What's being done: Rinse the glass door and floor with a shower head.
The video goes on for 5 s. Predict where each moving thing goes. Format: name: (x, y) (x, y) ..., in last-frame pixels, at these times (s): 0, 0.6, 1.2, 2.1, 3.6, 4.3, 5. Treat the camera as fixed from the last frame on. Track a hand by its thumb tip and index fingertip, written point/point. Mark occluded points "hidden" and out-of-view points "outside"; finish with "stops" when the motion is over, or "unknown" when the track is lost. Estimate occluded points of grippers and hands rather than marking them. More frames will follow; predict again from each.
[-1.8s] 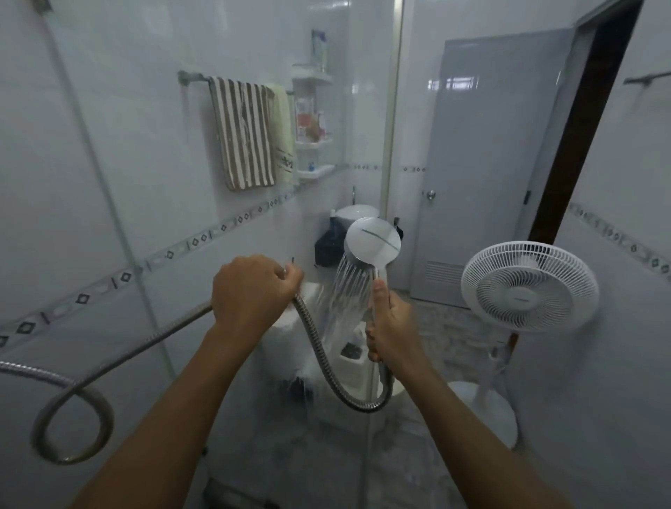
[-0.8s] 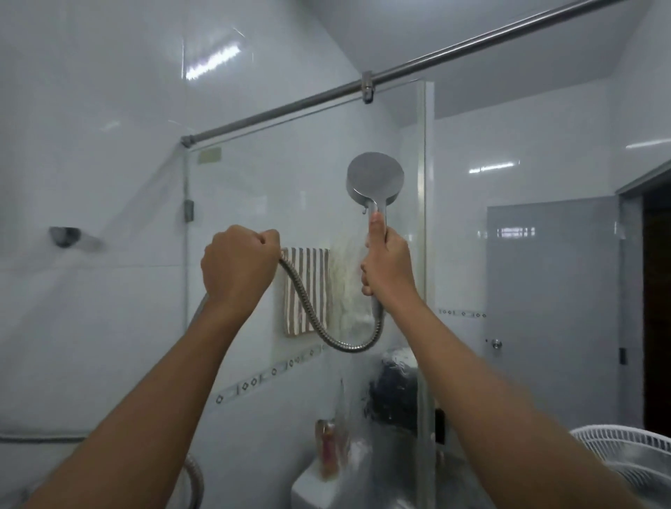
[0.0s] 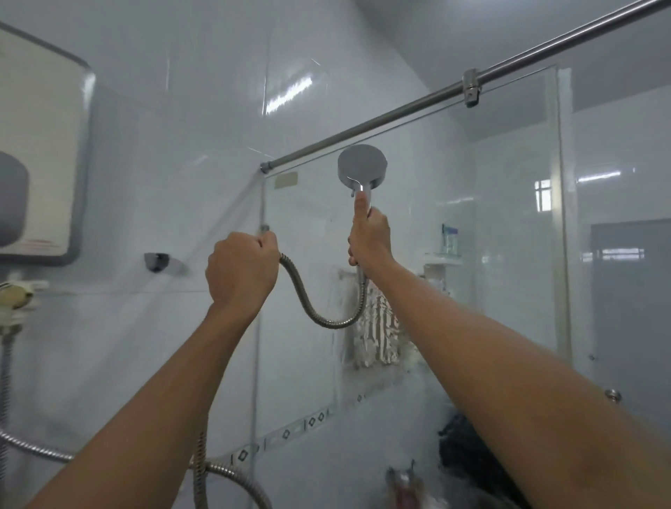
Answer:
chrome handheld shower head: (362, 175) (309, 216) (366, 354) (489, 458) outside hidden hidden
flexible metal shower hose: (289, 268) (247, 302) (273, 466) outside hidden hidden hidden
left hand: (261, 231)/(259, 266) (217, 271)/(214, 304) (246, 417)/(232, 470) (354, 463)/outside unknown
right hand: (361, 190)/(354, 224) (314, 225)/(312, 258) (370, 386)/(369, 422) outside outside unknown

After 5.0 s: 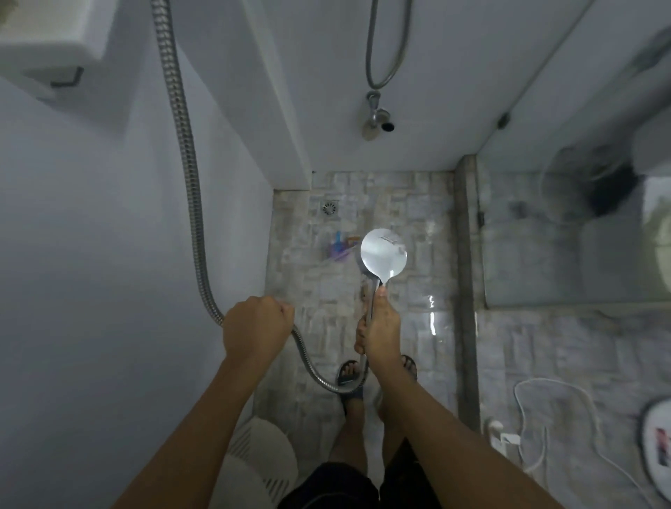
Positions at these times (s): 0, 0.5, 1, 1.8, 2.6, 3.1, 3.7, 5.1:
chrome handheld shower head: (383, 261) (507, 274) (602, 236) outside (392, 185) (349, 250) (363, 181) (371, 36)
flexible metal shower hose: (298, 339) (372, 313) (442, 277) (447, 203) (277, 303) (268, 326) (259, 287) (249, 161)
left hand: (276, 305)/(272, 331) (359, 286)/(349, 299) (427, 247)/(413, 267) (425, 182)/(410, 206) (244, 286)/(246, 313) (240, 297)/(240, 319) (221, 275)/(222, 293) (218, 143)/(217, 168)
right hand: (380, 287)/(370, 319) (499, 301)/(477, 324) (589, 263)/(559, 283) (655, 108)/(600, 133) (393, 211)/(364, 239) (353, 275)/(331, 305) (367, 205)/(346, 238) (367, 63)/(340, 89)

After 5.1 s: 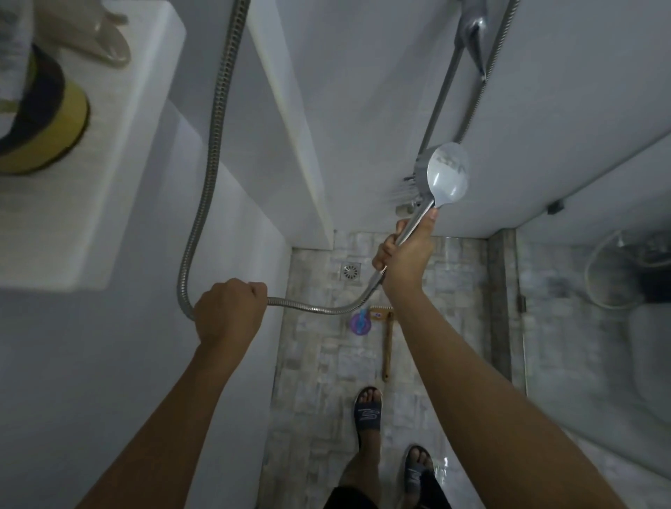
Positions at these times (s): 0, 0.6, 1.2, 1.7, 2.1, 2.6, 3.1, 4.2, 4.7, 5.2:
chrome handheld shower head: (441, 182) (376, 240) (384, 341) (382, 430) (455, 449) (588, 492) outside (541, 308) (567, 253) (566, 278)
flexible metal shower hose: (279, 302) (269, 347) (288, 487) outside outside outside outside (385, 356) (354, 286) (380, 295)
left hand: (245, 283)/(241, 314) (237, 324)/(233, 356) (251, 452)/(247, 498) outside outside outside (511, 485)/outside (360, 324)/(354, 364) (329, 261)/(317, 295) (354, 269)/(348, 300)
right hand: (432, 210)/(396, 234) (379, 267)/(353, 299) (393, 362)/(367, 408) (389, 455)/outside (456, 477)/outside outside outside (534, 339)/(496, 366) (542, 276)/(492, 286) (546, 300)/(496, 311)

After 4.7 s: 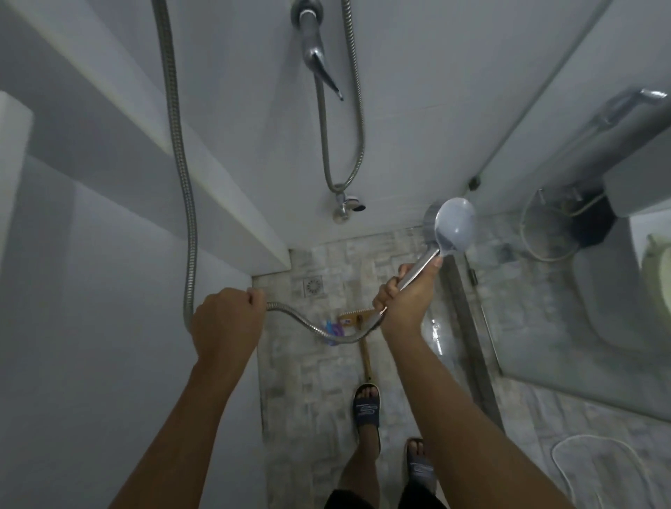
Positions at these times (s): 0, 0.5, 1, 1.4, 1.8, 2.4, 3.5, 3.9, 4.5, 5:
chrome handheld shower head: (449, 231) (458, 253) (518, 235) (610, 220) (616, 174) (504, 178) (344, 292) (321, 391) (377, 448) (491, 450)
flexible metal shower hose: (277, 306) (303, 308) (331, 296) (401, 273) (439, 257) (381, 280) (230, 479) outside outside outside
left hand: (246, 289)/(242, 324) (274, 290)/(271, 321) (305, 271)/(297, 297) (377, 245)/(367, 269) (410, 236)/(407, 261) (353, 268)/(357, 290) (191, 476)/outside outside outside outside
right hand: (435, 256)/(398, 276) (447, 277)/(411, 296) (501, 263)/(459, 280) (590, 248)/(537, 265) (605, 201)/(557, 226) (506, 203)/(482, 228) (353, 320)/(328, 360) (334, 414)/(314, 467) (391, 472)/outside (501, 478)/outside

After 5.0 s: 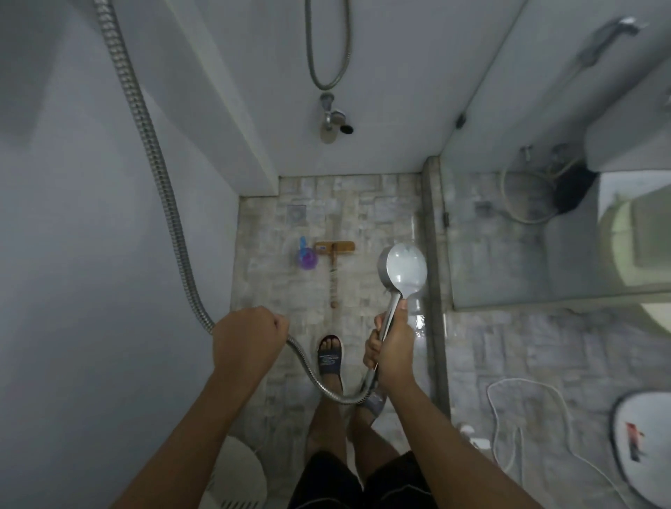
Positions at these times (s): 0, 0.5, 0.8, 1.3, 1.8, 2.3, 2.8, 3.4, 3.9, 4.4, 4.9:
chrome handheld shower head: (402, 276) (556, 287) (578, 254) (579, 177) (540, 91) (458, 70) (405, 86) (389, 87) (326, 107) (254, 180) (268, 143)
flexible metal shower hose: (296, 346) (394, 321) (412, 292) (386, 224) (358, 167) (347, 130) (288, 152) (275, 164) (241, 194) (183, 276) (186, 252)
left hand: (273, 319)/(265, 342) (375, 293)/(361, 309) (395, 258)/(380, 279) (367, 192)/(352, 218) (336, 147)/(325, 162) (326, 110)/(318, 121) (262, 134)/(257, 153) (249, 150)/(245, 166) (215, 178)/(208, 197) (152, 264)/(144, 281) (153, 237)/(146, 264)
right hand: (404, 298)/(377, 330) (543, 314)/(502, 331) (560, 280)/(508, 298) (554, 202)/(500, 228) (525, 114)/(479, 152) (452, 91)/(426, 124) (402, 98)/(378, 137) (388, 107)/(365, 141) (333, 129)/(318, 161) (262, 201)/(250, 240) (277, 171)/(254, 208)

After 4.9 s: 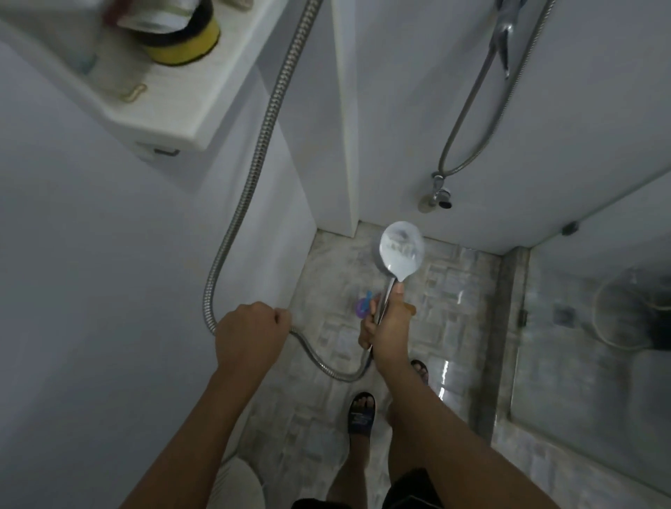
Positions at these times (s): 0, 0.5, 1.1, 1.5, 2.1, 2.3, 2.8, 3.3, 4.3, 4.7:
chrome handheld shower head: (401, 256) (475, 206) (610, 94) (618, 56) outside outside outside hidden hidden hidden
flexible metal shower hose: (299, 336) (354, 263) (468, 133) (486, 103) (494, 81) (497, 75) (565, 6) outside hidden hidden
chrome faucet lever: (503, 46) (503, 46) (503, 46) (490, 59) (485, 59) (482, 61) (482, 61) (482, 61) hidden hidden
left hand: (273, 312)/(265, 342) (330, 230)/(321, 262) (485, 72)/(445, 106) (516, 51)/(475, 70) (502, 31)/(463, 61) (508, 10)/(472, 40) outside outside unknown
right hand: (400, 283)/(371, 313) (469, 230)/(431, 259) (589, 122)/(541, 157) (594, 80)/(554, 120) (641, 28)/(594, 80) (656, 3)/(601, 71) outside unknown

